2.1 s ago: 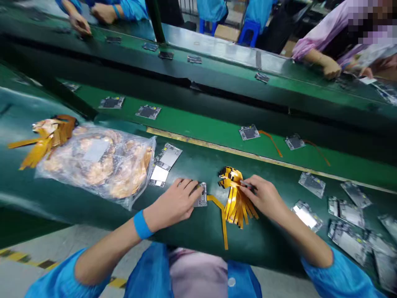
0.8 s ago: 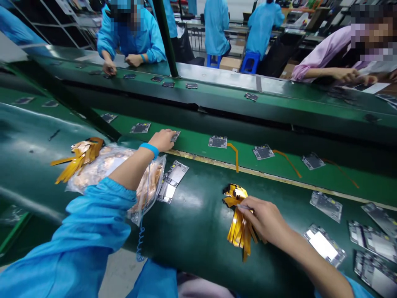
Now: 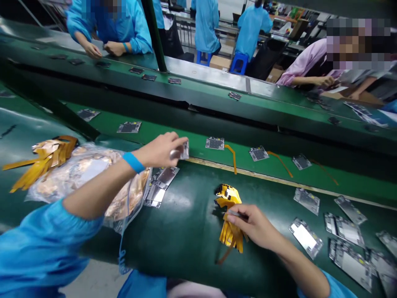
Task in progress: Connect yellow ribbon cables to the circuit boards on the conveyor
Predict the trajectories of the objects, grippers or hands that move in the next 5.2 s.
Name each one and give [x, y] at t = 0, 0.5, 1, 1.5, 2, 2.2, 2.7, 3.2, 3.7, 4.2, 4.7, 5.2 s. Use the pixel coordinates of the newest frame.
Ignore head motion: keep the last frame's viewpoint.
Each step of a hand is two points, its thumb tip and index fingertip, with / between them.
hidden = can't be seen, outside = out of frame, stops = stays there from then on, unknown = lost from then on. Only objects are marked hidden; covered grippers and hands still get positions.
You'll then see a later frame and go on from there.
gray circuit board: [181, 151] [188, 216] [189, 219] [186, 215] [185, 213] [186, 213] [185, 213] [188, 214] [202, 190] [222, 152] stops
gray circuit board: [129, 127] [129, 127] [129, 127] [129, 127] [129, 127] [129, 127] [129, 127] [129, 127] [129, 127] [129, 127] [174, 136] [184, 142]
yellow ribbon cable: [230, 242] [220, 245] [214, 239] [211, 235] [211, 233] [210, 233] [211, 237] [216, 237] [227, 207] [242, 161] stops
small black pick tool: [239, 216] [216, 214] [211, 209] [209, 207] [208, 206] [207, 207] [217, 206] [227, 206] [238, 206] [238, 208] stops
left hand: [176, 158]/[188, 141] [187, 227]/[194, 207] [191, 224]/[196, 217] [191, 223]/[191, 220] [191, 224]/[198, 218] [191, 226]/[202, 215] [192, 224]/[200, 216] [186, 221]/[191, 210] [184, 194]/[193, 182] [176, 145]/[179, 135] [174, 144]/[174, 133] [176, 148]/[182, 133]
right hand: [226, 217]/[229, 225] [211, 216]/[212, 222] [209, 212]/[209, 216] [206, 209]/[205, 213] [205, 209]/[204, 213] [205, 208]/[204, 213] [202, 210]/[204, 211] [207, 213]/[210, 216] [233, 206]/[232, 206] [221, 205]/[222, 205] [232, 208]/[227, 210] [228, 211]/[224, 210]

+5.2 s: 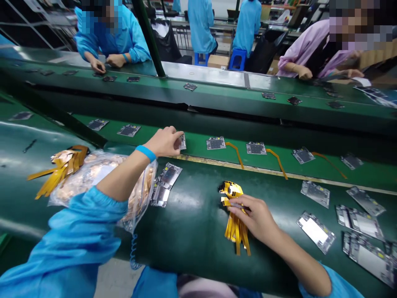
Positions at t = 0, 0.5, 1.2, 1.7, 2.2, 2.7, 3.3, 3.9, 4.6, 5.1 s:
gray circuit board: [179, 142] [192, 213] [190, 215] [191, 212] [188, 211] [187, 210] [189, 209] [197, 187] [225, 144] [225, 144]
gray circuit board: [128, 131] [128, 131] [128, 131] [128, 131] [128, 131] [128, 131] [128, 131] [128, 131] [166, 135] [169, 139]
yellow ribbon cable: [237, 225] [234, 239] [217, 232] [216, 230] [216, 229] [216, 232] [219, 234] [224, 200] [250, 145] [250, 145]
small black pick tool: [239, 206] [223, 209] [214, 205] [212, 204] [211, 204] hidden hidden [252, 194] [248, 197] [255, 197]
left hand: [177, 149]/[182, 134] [195, 220]/[199, 200] [195, 221]/[199, 214] [195, 221]/[194, 218] [196, 221]/[204, 213] [196, 221]/[204, 213] [193, 222]/[205, 213] [190, 190]/[198, 183] [166, 145]/[170, 134] [164, 146]/[170, 132]
right hand: [231, 207]/[227, 206] [215, 210]/[218, 216] [210, 207]/[211, 212] [208, 206]/[209, 212] [208, 206]/[208, 210] [206, 204]/[207, 210] [207, 208]/[208, 212] [243, 192]/[243, 192] [240, 194]/[242, 201] [248, 193]/[248, 200]

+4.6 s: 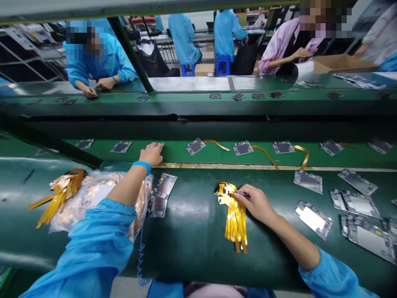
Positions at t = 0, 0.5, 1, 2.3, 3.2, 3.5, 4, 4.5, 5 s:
gray circuit board: [158, 147] [162, 150] [199, 206] [197, 212] stops
yellow ribbon cable: [242, 207] [249, 205] [253, 210] [221, 229] [220, 227] [220, 228] [220, 228] [221, 229] [224, 232]
small black pick tool: [243, 195] [250, 193] [256, 191] [213, 204] [213, 205] [213, 205] hidden hidden hidden
left hand: [160, 156]/[163, 145] [159, 158]/[163, 144] [188, 212]/[201, 195] [197, 221]/[198, 218] [197, 221]/[198, 219] [197, 221]/[197, 219] [197, 221]/[202, 216] [198, 221]/[208, 211] [196, 221]/[208, 212]
right hand: [235, 193]/[238, 200] [243, 191]/[244, 198] [249, 190]/[249, 193] [211, 207]/[210, 209] [211, 207]/[210, 209] [211, 207]/[210, 210] [210, 206]/[211, 211] [206, 203]/[211, 210] [210, 207]/[212, 209]

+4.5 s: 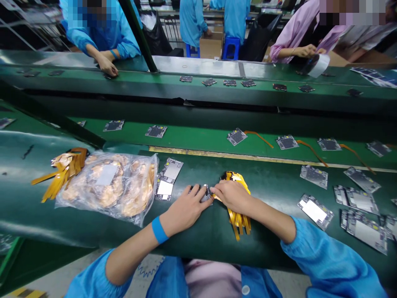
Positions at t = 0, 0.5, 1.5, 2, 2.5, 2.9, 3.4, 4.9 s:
gray circuit board: [205, 194] [206, 194] [225, 128] stops
gray circuit board: [156, 132] [156, 132] [172, 133] [174, 133] [202, 160] [207, 199] [205, 200] [203, 197]
yellow ribbon cable: [231, 214] [235, 217] [244, 139] stops
yellow ribbon cable: hidden hidden [248, 200] [255, 202] [267, 214] [270, 212] [230, 217] [228, 216]
small black pick tool: hidden hidden [247, 183] [258, 187] [257, 191] [253, 188] [225, 194] [219, 194]
left hand: [203, 206]/[213, 197] [201, 206]/[213, 199] [178, 139]/[179, 128] [168, 142]/[176, 129] [189, 167]/[199, 150] [197, 209]/[207, 189] [199, 209]/[211, 202] [200, 209]/[210, 204]
right hand: [212, 190]/[215, 197] [215, 194]/[216, 196] [240, 183]/[243, 187] [248, 186]/[251, 191] [246, 190]/[245, 194] [245, 188]/[245, 191] [222, 196]/[224, 204] [218, 197]/[218, 201]

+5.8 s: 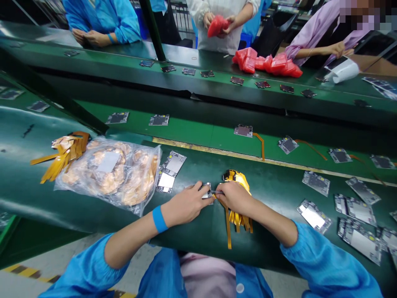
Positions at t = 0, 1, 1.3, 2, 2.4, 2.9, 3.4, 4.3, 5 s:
gray circuit board: [206, 192] [209, 193] [217, 195] [241, 133] stops
gray circuit board: [159, 120] [159, 120] [159, 120] [177, 122] [180, 124] [184, 126] [200, 143] [198, 195] [197, 193]
yellow ribbon cable: [227, 215] [231, 214] [239, 218] [265, 140] stops
yellow ribbon cable: hidden hidden hidden hidden hidden hidden [255, 222] [229, 214] [220, 213]
small black pick tool: [218, 193] [241, 189] [243, 191] [231, 189] [248, 190] [251, 195] [251, 198] [221, 189] [215, 189]
left hand: [201, 205]/[213, 199] [196, 201]/[210, 188] [194, 201]/[210, 189] [178, 130]/[181, 118] [175, 131]/[182, 121] [178, 136]/[182, 128] [188, 150]/[195, 141] [196, 203]/[205, 196] [196, 201]/[200, 198]
right hand: [218, 195]/[217, 197] [233, 190]/[235, 191] [237, 190]/[237, 193] [229, 191]/[230, 194] [244, 190]/[239, 191] [243, 194]/[245, 203] [238, 196]/[244, 206] [217, 191]/[219, 197] [213, 190]/[213, 195]

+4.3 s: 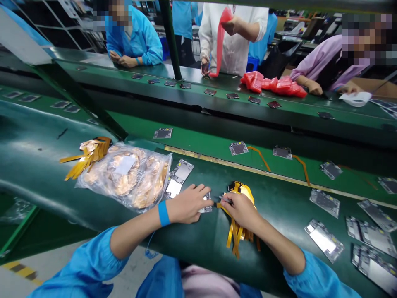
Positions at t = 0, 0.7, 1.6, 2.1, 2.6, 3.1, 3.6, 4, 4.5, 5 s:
gray circuit board: [205, 203] [204, 201] [204, 198] [205, 199] [206, 199] [207, 202] [237, 138] stops
gray circuit board: [163, 133] [163, 133] [163, 133] [163, 133] [163, 133] [163, 133] [163, 133] [194, 139] [198, 140] [206, 206]
yellow ribbon cable: [234, 224] [225, 223] [225, 220] [227, 222] [228, 225] [229, 226] [263, 152] stops
small black pick tool: [226, 199] [220, 199] [218, 198] [228, 198] [238, 199] [249, 199] [242, 202] [237, 204] [255, 213] [239, 210]
left hand: [201, 212]/[209, 206] [201, 210]/[204, 207] [204, 209]/[212, 206] [203, 209]/[212, 204] [202, 211]/[213, 205] [195, 206]/[212, 197] [213, 142]/[223, 124] [186, 146]/[192, 135] [191, 147]/[196, 134] [196, 215]/[204, 201]
right hand: [222, 202]/[224, 208] [218, 200]/[217, 205] [216, 200]/[215, 204] [214, 197]/[215, 203] [216, 200]/[217, 203] [240, 200]/[243, 201] [236, 205]/[236, 205] [238, 205]/[239, 209] [246, 212]/[241, 212] [231, 210]/[235, 218]

